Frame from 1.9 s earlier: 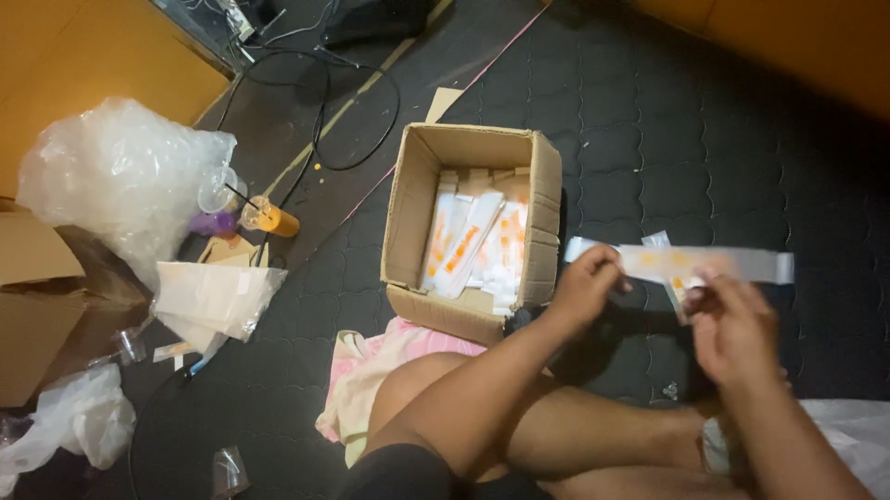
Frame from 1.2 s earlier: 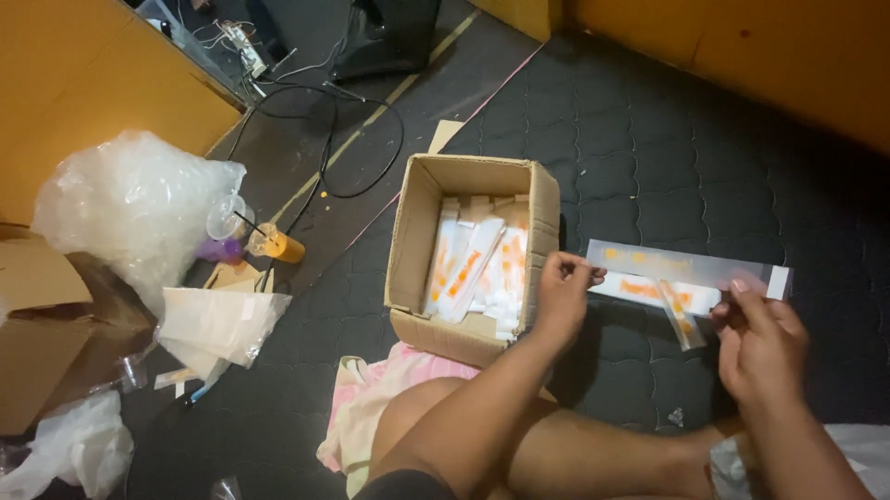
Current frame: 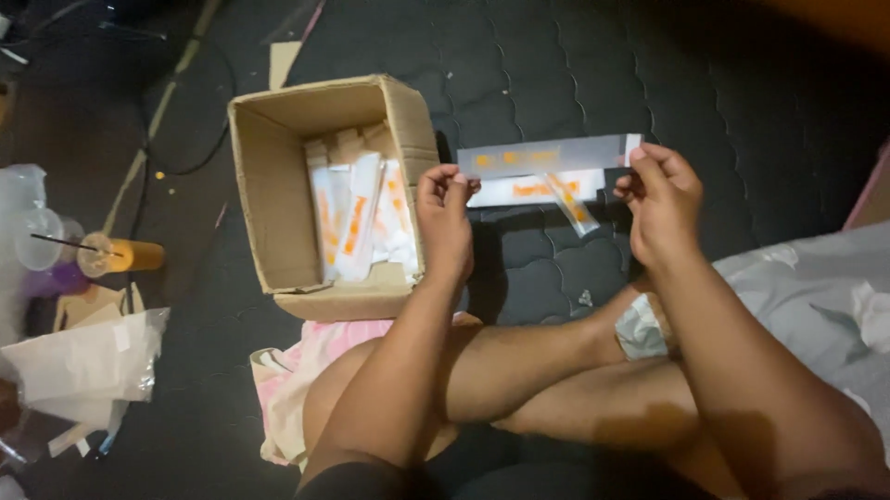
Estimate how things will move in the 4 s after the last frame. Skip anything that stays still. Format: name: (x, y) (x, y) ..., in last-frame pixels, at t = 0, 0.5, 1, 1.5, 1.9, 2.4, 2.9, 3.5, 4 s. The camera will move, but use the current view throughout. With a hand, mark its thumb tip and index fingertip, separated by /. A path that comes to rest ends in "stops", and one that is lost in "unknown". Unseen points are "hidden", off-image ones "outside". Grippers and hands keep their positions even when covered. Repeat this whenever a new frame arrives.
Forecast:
long translucent plastic sleeve with orange print: (549, 156) (518, 203) (540, 222) (493, 234) (521, 207) (587, 172) (573, 156) (563, 157) (575, 190)
left hand: (459, 176)/(454, 169) (504, 189)/(507, 184) (528, 199)/(528, 200) (463, 162)/(467, 168) (476, 166)/(499, 168) (524, 199)/(525, 189) (490, 179)/(496, 176) (479, 179)/(484, 167) (540, 208)/(538, 196)
right hand: (634, 153)/(638, 147) (566, 196)/(570, 176) (547, 209)/(548, 215) (515, 305)/(512, 306) (505, 266)/(504, 269) (558, 199)/(553, 200) (651, 149)/(650, 146) (652, 149)/(644, 144) (549, 203)/(554, 203)

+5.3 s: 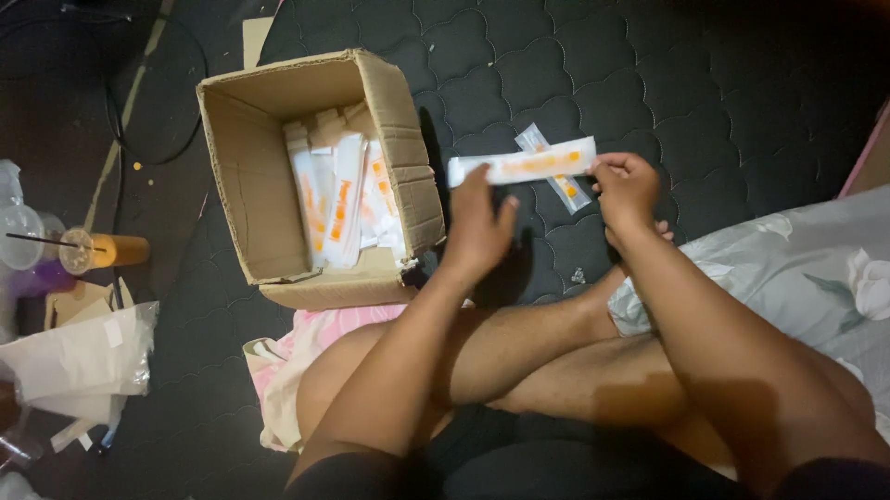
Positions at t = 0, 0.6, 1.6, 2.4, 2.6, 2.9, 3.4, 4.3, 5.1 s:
long translucent plastic sleeve with orange print: (343, 201) (343, 201) (343, 201) (333, 180) (329, 167) (305, 158) (447, 128) (545, 153) (518, 130)
small clear plastic packet with orange print: (559, 178) (559, 178) (535, 170) (548, 161) stops
left hand: (512, 202)/(488, 167) (510, 231)/(492, 184) (467, 153)/(475, 154) (228, 162)/(250, 163) (219, 163)/(242, 164) (227, 161)/(250, 163) (366, 146)/(368, 148) (484, 173)/(479, 172) (445, 154)/(445, 151)
right hand: (598, 164)/(599, 158) (590, 167)/(595, 163) (536, 185)/(535, 165) (331, 203)/(348, 191) (351, 180)/(352, 197) (315, 170)/(315, 175) (606, 75)/(464, 99) (532, 166)/(530, 162) (609, 125)/(603, 115)

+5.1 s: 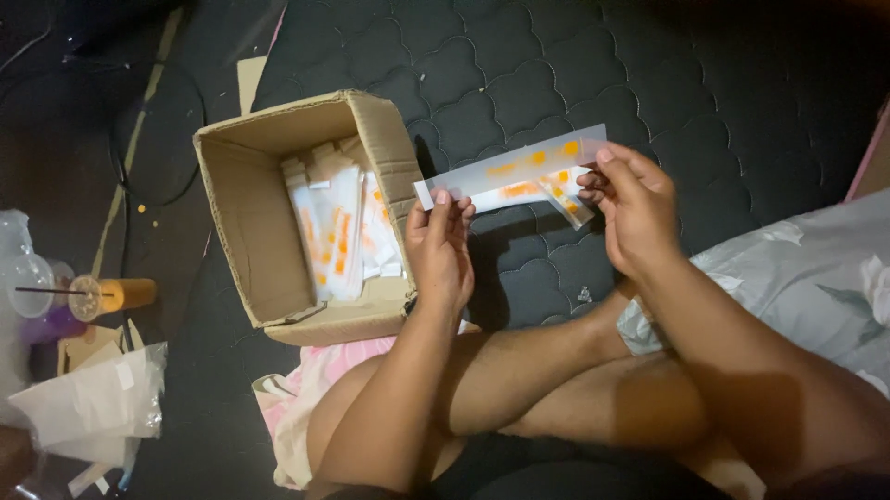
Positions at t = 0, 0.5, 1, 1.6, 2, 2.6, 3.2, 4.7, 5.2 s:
long translucent plastic sleeve with orange print: (512, 165) (513, 163) (506, 165) (525, 227) (537, 226) (504, 228) (478, 229) (535, 159) (534, 151)
left hand: (440, 196)/(440, 192) (442, 195)/(442, 190) (435, 195)/(436, 190) (529, 224)/(523, 213) (520, 216)/(523, 219) (483, 195)/(486, 195) (448, 182)/(455, 185) (446, 194)/(444, 199) (439, 182)/(438, 184)
right hand: (604, 156)/(598, 145) (602, 151)/(603, 140) (595, 155)/(599, 148) (522, 215)/(525, 224) (540, 197)/(536, 220) (513, 232)/(512, 240) (509, 310)/(508, 303) (611, 145)/(603, 151) (607, 145)/(608, 160)

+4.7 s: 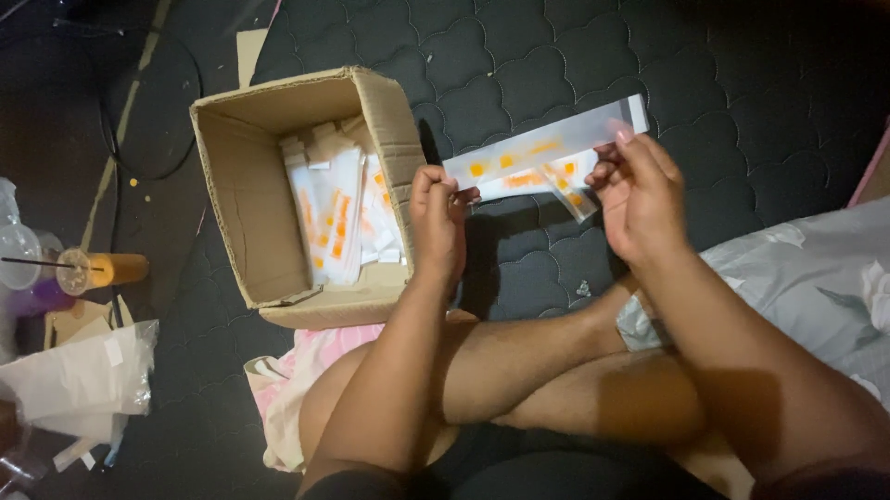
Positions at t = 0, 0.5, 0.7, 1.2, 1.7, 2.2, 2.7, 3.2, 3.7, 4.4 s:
long translucent plastic sleeve with orange print: (545, 146) (544, 137) (541, 139) (525, 217) (520, 212) (487, 239) (491, 237) (564, 169) (563, 154) (532, 142)
left hand: (451, 179)/(449, 183) (445, 165)/(443, 168) (442, 165)/(442, 167) (523, 200)/(520, 194) (500, 185)/(504, 190) (454, 167)/(459, 173) (457, 164)/(468, 172) (526, 195)/(522, 178) (487, 179)/(481, 173) (453, 169)/(451, 165)
right hand: (623, 135)/(614, 140) (619, 135)/(619, 150) (615, 137)/(615, 147) (534, 200)/(526, 213) (523, 204)/(521, 219) (507, 305)/(511, 306) (501, 303)/(505, 306) (539, 186)/(548, 203) (567, 166)/(568, 166) (621, 137)/(615, 131)

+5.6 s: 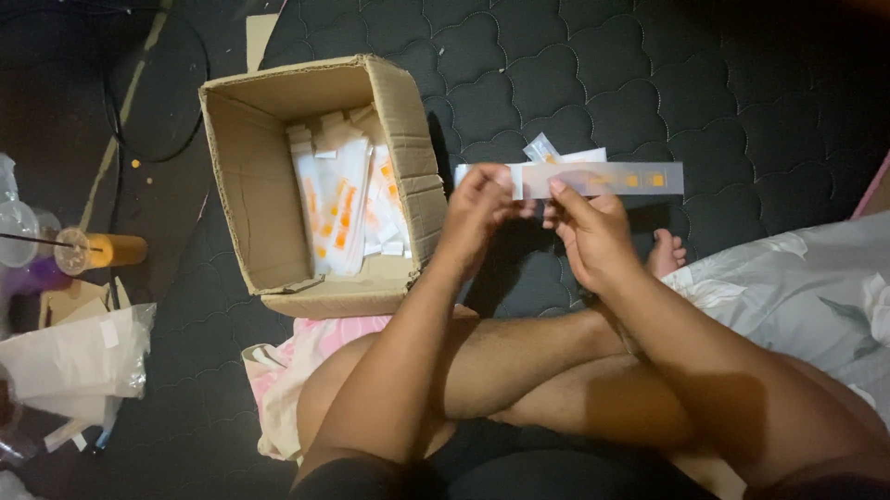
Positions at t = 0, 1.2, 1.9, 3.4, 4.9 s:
long translucent plastic sleeve with orange print: (595, 179) (528, 146) (533, 218) (578, 164) (555, 135)
left hand: (506, 179)/(509, 173) (454, 162)/(451, 163) (530, 197)/(527, 196) (537, 192)/(542, 190) (452, 162)/(454, 159)
right hand: (553, 183)/(555, 187) (620, 144)/(616, 141) (542, 196)/(539, 209) (552, 188)/(546, 185) (620, 142)/(622, 145)

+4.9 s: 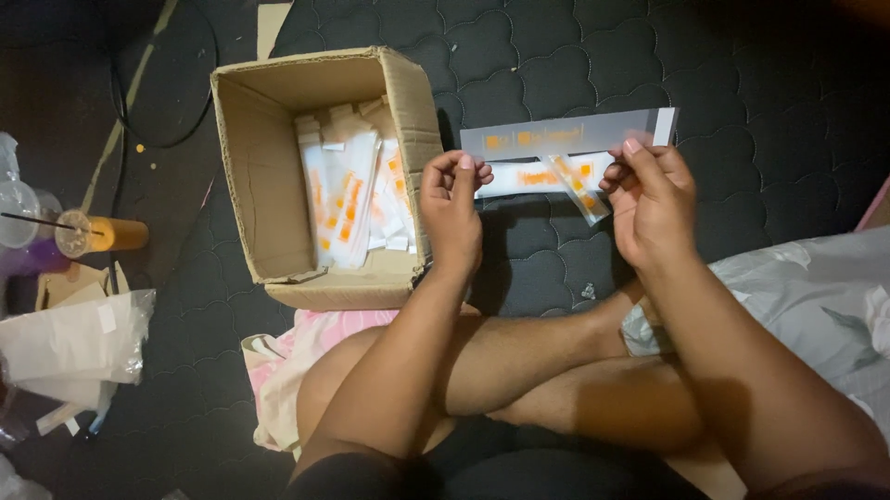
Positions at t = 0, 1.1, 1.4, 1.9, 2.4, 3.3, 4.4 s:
long translucent plastic sleeve with orange print: (567, 135) (541, 210) (522, 216) (494, 233) (495, 234) (570, 174) (557, 138)
left hand: (464, 158)/(465, 155) (533, 192)/(534, 190) (508, 169)/(510, 170) (467, 153)/(471, 158) (466, 153)/(476, 153) (522, 179)/(518, 168) (473, 157)/(473, 155)
right hand: (631, 145)/(633, 148) (548, 200)/(553, 219) (526, 233)/(529, 240) (508, 295)/(513, 298) (503, 290)/(493, 288) (565, 184)/(567, 195) (653, 143)/(640, 148)

